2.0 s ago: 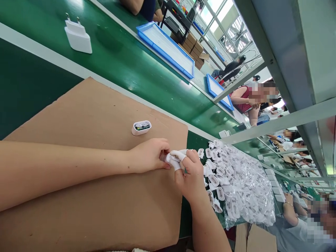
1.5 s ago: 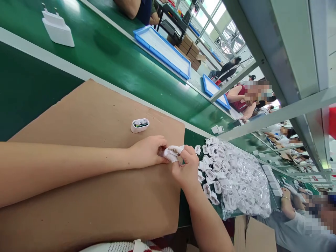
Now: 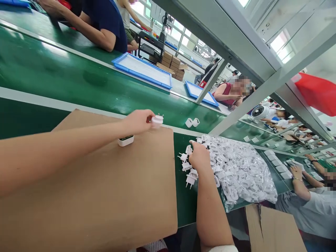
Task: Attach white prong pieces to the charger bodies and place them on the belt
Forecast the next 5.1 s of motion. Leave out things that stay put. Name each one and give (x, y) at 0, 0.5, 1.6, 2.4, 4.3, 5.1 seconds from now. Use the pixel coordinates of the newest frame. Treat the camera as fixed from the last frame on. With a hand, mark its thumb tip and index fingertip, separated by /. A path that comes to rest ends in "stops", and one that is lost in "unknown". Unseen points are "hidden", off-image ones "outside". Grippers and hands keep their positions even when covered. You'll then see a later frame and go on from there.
white charger body: (156, 122) hidden (16, 75) stops
white prong piece: (159, 118) hidden (113, 95) (113, 95) (113, 95) hidden
white charger body: (189, 122) (189, 122) (160, 151) (140, 147) (148, 110) (38, 80)
white prong piece: hidden (187, 143) (167, 146) (150, 148) (148, 104) (31, 70)
white charger body: (196, 122) (196, 122) (196, 122) (196, 122) hidden (150, 152)
white prong piece: hidden hidden hidden hidden (175, 144) (157, 152)
left hand: (153, 126)/(154, 121) (157, 109)/(154, 92) (163, 160)/(160, 157) (162, 158)/(155, 159) (152, 109)/(147, 102) (159, 158)/(156, 158)
right hand: (191, 152)/(187, 143) (183, 147)/(185, 138) (171, 146)/(169, 144) (172, 157)/(161, 152) (173, 142)/(175, 140) (164, 153)/(157, 148)

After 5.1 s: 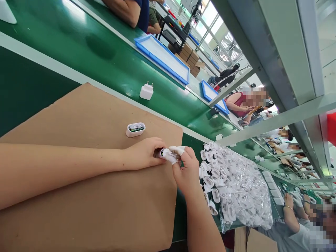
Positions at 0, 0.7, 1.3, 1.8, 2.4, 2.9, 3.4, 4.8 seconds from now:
white charger body: (162, 153) (153, 152) (150, 152) (147, 150) (150, 153) (173, 120) (64, 40) (64, 40)
white prong piece: (167, 154) (156, 152) (150, 151) (145, 148) (154, 154) (176, 117) hidden (56, 23)
white charger body: (219, 137) (219, 137) (219, 137) (219, 137) (219, 137) (219, 137) (219, 137) (162, 154)
white prong piece: hidden hidden hidden hidden hidden hidden (224, 177) (168, 155)
left hand: (168, 160)/(163, 159) (167, 159)/(160, 158) (166, 160)/(160, 158) (165, 161)/(160, 158) (166, 159)/(159, 158) (169, 125)/(171, 119) (178, 107)/(168, 93) (169, 160)/(163, 159)
right hand: (174, 157)/(168, 149) (173, 155)/(164, 149) (174, 154)/(167, 149) (172, 153)/(166, 149) (174, 154)/(167, 156) (196, 173)/(193, 163) (193, 164)/(186, 154) (179, 158)/(168, 149)

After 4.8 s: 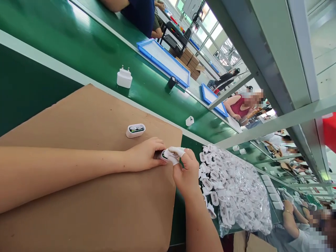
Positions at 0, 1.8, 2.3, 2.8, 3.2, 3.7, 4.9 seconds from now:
white charger body: (162, 155) (166, 103) (157, 100) stops
white prong piece: (168, 155) (171, 99) (159, 91) stops
white charger body: (190, 121) (190, 121) (181, 138) (167, 164) (163, 158) (160, 159) (153, 162)
white prong piece: hidden (213, 159) (222, 172) (195, 179) (182, 163) (162, 151) (158, 164)
left hand: (168, 161)/(163, 160) (166, 104)/(153, 94) (171, 116)/(169, 108) (170, 168)/(159, 158) (164, 167)/(158, 158) (165, 168)/(163, 162) (164, 168)/(155, 165)
right hand: (178, 160)/(168, 150) (203, 158)/(200, 151) (194, 151)/(192, 147) (179, 164)/(179, 157) (174, 164)/(173, 156) (172, 157)/(174, 154) (174, 168)/(168, 167)

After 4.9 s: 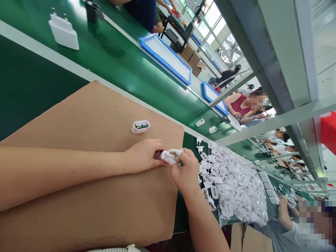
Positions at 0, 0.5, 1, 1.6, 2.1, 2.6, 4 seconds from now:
white charger body: (161, 155) (190, 131) (188, 110) stops
white prong piece: (167, 156) (197, 128) (182, 109) (161, 85) stops
white charger body: (200, 122) (200, 122) (200, 122) (200, 122) (200, 122) (186, 119) (162, 148)
white prong piece: hidden hidden (203, 148) (195, 151) (197, 151) (201, 152) (168, 148)
white charger body: (140, 127) (140, 127) (140, 127) (133, 121) (91, 91) stops
left hand: (168, 163)/(158, 160) (179, 132)/(176, 127) (182, 112)/(176, 91) (131, 126)/(135, 122) (167, 111)/(163, 98) (176, 121)/(173, 117) (169, 157)/(163, 155)
right hand: (176, 163)/(171, 162) (194, 153)/(196, 147) (193, 151)/(193, 140) (189, 152)/(183, 140) (192, 146)/(186, 141) (188, 148)/(190, 142) (179, 155)/(173, 161)

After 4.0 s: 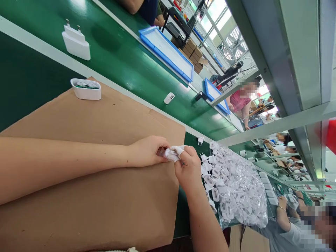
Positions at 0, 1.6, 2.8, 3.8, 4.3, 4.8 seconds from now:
white charger body: (164, 153) (182, 105) outside stops
white prong piece: (170, 153) (174, 95) (142, 76) stops
white charger body: (169, 98) (166, 98) (163, 156) stops
white prong piece: hidden (195, 145) (170, 156) (169, 154) (167, 156) (169, 154)
left hand: (171, 160)/(164, 157) (169, 107)/(165, 101) (168, 164)/(167, 160) (167, 164)/(162, 161) (167, 163)/(159, 160) (168, 164)/(165, 160)
right hand: (181, 158)/(175, 164) (196, 148)/(195, 138) (177, 163)/(173, 151) (175, 155)/(169, 150) (175, 157)/(165, 154) (171, 155)/(172, 145)

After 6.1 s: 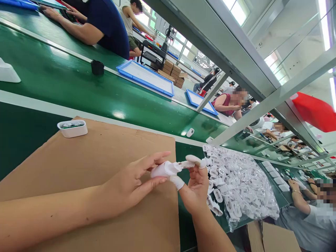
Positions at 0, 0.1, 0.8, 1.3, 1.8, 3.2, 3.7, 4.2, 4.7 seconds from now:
white charger body: (160, 171) (158, 170) (161, 175) (159, 175) (161, 175) (162, 168) (162, 163) (145, 114) (137, 112)
white prong piece: (175, 167) (172, 168) (173, 173) (173, 174) (173, 175) (169, 158) (166, 153) (147, 109) (139, 106)
white charger body: (190, 132) (190, 132) (190, 132) (190, 132) (190, 132) (190, 132) (190, 132) (190, 132) (179, 144)
white prong piece: hidden hidden hidden hidden hidden hidden hidden (197, 159) (187, 154)
left hand: (160, 176)/(170, 154) (159, 176)/(171, 155) (155, 177)/(173, 157) (157, 178)/(172, 155) (154, 178)/(175, 160) (168, 169)/(170, 159) (170, 164)/(164, 157) (147, 116)/(145, 107) (135, 101)/(131, 99)
right hand: (172, 175)/(183, 163) (172, 174)/(177, 163) (176, 176)/(175, 172) (176, 175)/(175, 173) (176, 178)/(175, 174) (161, 178)/(174, 157) (165, 172)/(172, 149) (197, 163)/(194, 154) (188, 155)/(185, 149)

